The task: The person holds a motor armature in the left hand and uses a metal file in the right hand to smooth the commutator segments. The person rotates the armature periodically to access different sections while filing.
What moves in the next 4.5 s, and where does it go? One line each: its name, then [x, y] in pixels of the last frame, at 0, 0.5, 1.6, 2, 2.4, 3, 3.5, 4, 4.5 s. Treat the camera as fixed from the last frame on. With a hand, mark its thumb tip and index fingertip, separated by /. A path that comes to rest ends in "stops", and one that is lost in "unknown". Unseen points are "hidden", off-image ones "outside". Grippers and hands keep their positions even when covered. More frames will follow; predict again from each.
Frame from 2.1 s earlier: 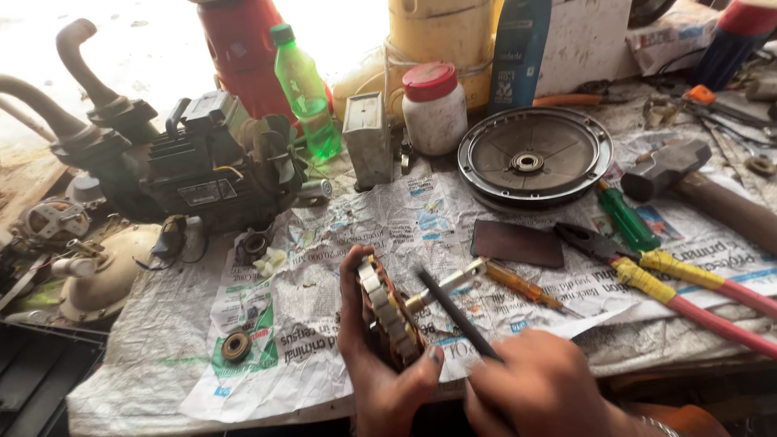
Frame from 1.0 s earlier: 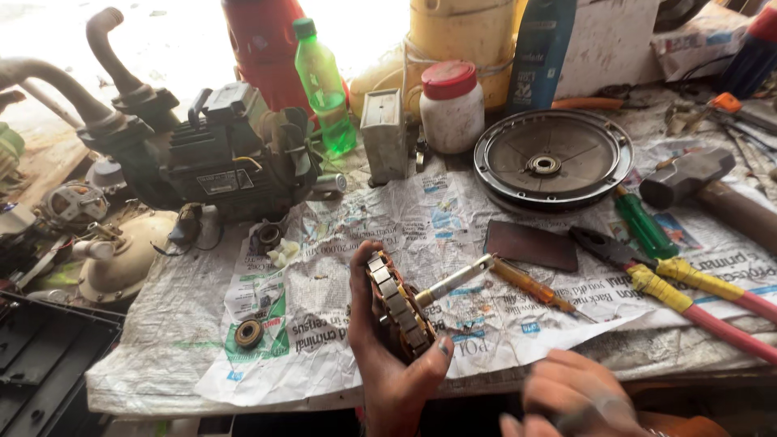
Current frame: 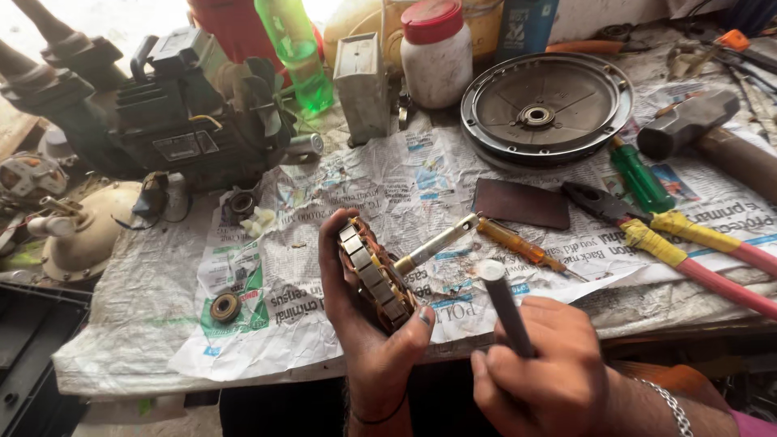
motor armature with shaft: [380, 273] [399, 259] [403, 283] [409, 284] [416, 288] [444, 296] [455, 301] [458, 302] [456, 312]
dark metal file rod: [511, 316] [467, 257] [586, 380] [645, 407] [474, 281] [489, 291] outside [514, 297] [617, 376]
left hand: [422, 311]/[343, 207] [439, 301]/[356, 201] [444, 322]/[363, 214] [452, 324]/[368, 217] [460, 330]/[373, 227] [485, 340]/[400, 231] [500, 347]/[413, 232] [507, 347]/[413, 235] [507, 358]/[412, 247]
right hand: [475, 355]/[512, 375] [481, 341]/[513, 344] [520, 368]/[553, 378] [523, 386]/[555, 394] [498, 359]/[520, 358] [517, 371]/[547, 368] [586, 426]/outside [539, 387]/[568, 388] [565, 396]/[587, 407]

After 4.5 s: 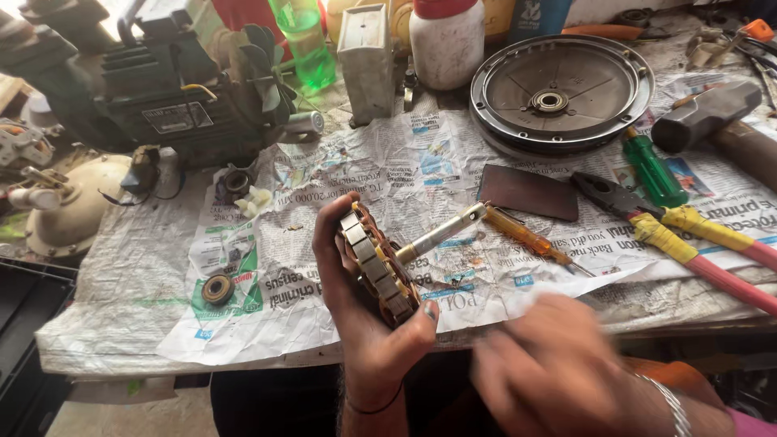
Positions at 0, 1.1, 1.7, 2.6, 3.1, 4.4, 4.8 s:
motor armature with shaft: [381, 263] [368, 271] [359, 268] [351, 272] [349, 274] [354, 274] [360, 274]
dark metal file rod: [540, 334] [482, 307] [428, 280] [426, 276] [553, 369] [456, 297] [439, 275]
left hand: [423, 307]/[345, 201] [407, 316]/[329, 204] [395, 317]/[320, 209] [393, 313]/[315, 210] [391, 316]/[315, 210] [394, 320]/[318, 205] [398, 327]/[321, 215]
right hand: [492, 354]/[509, 362] [471, 359]/[492, 369] [450, 364]/[481, 368] [437, 357]/[462, 355] [463, 368]/[470, 375] [450, 350]/[476, 353] [451, 356]/[481, 361]

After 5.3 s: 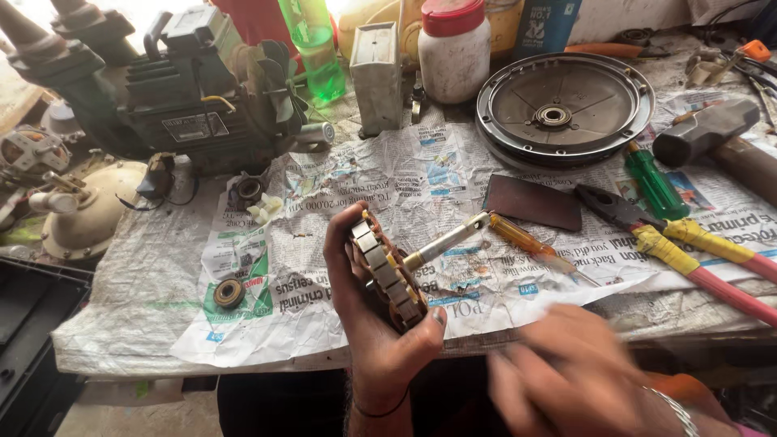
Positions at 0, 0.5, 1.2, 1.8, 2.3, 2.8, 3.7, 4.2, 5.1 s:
dark metal file rod: [552, 346] [517, 315] [591, 372] [567, 356] [458, 261] [638, 405] [522, 340] [460, 268] [490, 294]
left hand: [433, 308]/[353, 201] [442, 315]/[361, 202] [442, 313]/[362, 206] [439, 314]/[363, 208] [436, 304]/[361, 215] [437, 310]/[361, 206] [442, 310]/[362, 205] [438, 309]/[358, 210] [441, 307]/[362, 201]
right hand: [505, 362]/[516, 364] [500, 356]/[520, 358] [517, 357]/[552, 374] [499, 356]/[525, 367] [475, 335]/[492, 334] [514, 370]/[561, 389] [488, 367]/[517, 373] [484, 346]/[507, 346] [480, 345]/[511, 350]

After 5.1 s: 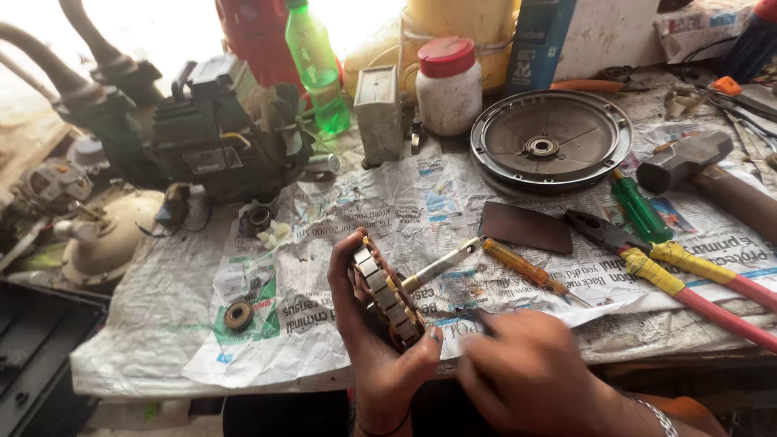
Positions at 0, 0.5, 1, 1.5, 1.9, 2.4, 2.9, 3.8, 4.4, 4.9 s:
dark metal file rod: [478, 319] [554, 381] [452, 288] [597, 378] [492, 331] [504, 343] [442, 296] [442, 294] [441, 294] [528, 340]
left hand: [427, 332]/[354, 231] [431, 332]/[354, 233] [439, 324]/[360, 237] [436, 323]/[347, 239] [435, 335]/[343, 239] [421, 332]/[353, 241] [418, 311]/[351, 235] [410, 307]/[346, 236] [421, 316]/[358, 233] [434, 313]/[363, 229]
right hand: [470, 370]/[499, 375] [501, 359]/[524, 378] [469, 369]/[494, 369] [485, 373]/[530, 395] [473, 378]/[500, 384] [484, 375]/[507, 388] [464, 373]/[484, 369] [464, 372]/[488, 371] [469, 379]/[493, 373] [470, 369]/[504, 381]

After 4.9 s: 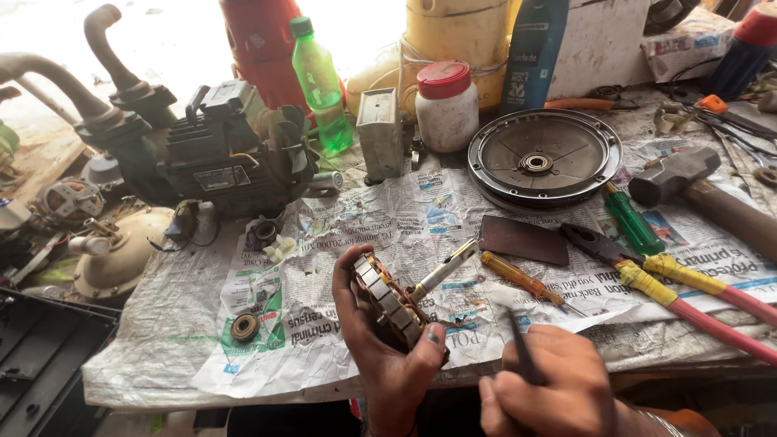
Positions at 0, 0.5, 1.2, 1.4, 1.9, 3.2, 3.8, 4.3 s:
dark metal file rod: [523, 352] [439, 312] [524, 396] [447, 307] [518, 369] [451, 301] [452, 302] [600, 415]
left hand: [432, 326]/[365, 245] [420, 333]/[361, 244] [422, 338]/[360, 249] [419, 333]/[357, 248] [418, 344]/[357, 251] [426, 337]/[356, 254] [424, 340]/[357, 249] [423, 345]/[359, 251]
right hand: [468, 381]/[501, 393] [465, 390]/[491, 385] [478, 393]/[488, 366] [467, 390]/[493, 386] [481, 388]/[494, 393] [479, 384]/[496, 380] [477, 392]/[501, 389] [486, 401]/[534, 429]

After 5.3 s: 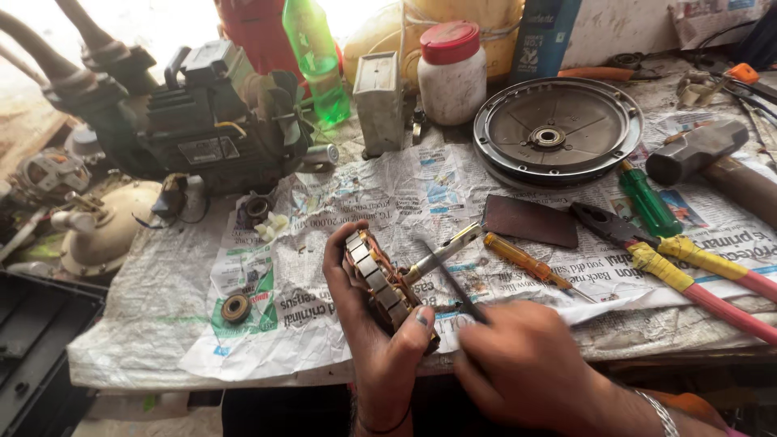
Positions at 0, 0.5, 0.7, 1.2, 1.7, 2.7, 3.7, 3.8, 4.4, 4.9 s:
dark metal file rod: [454, 286] [513, 344] [447, 280] [581, 383] [477, 312] [583, 373] [503, 343] [458, 293] [456, 276] [493, 321]
right hand: [470, 370]/[486, 363] [482, 369]/[498, 365] [463, 370]/[485, 362] [492, 367]/[523, 386] [478, 372]/[500, 375] [479, 368]/[521, 384] [482, 368]/[490, 367] [475, 360]/[500, 364] [478, 361]/[503, 358] [475, 363]/[498, 366]

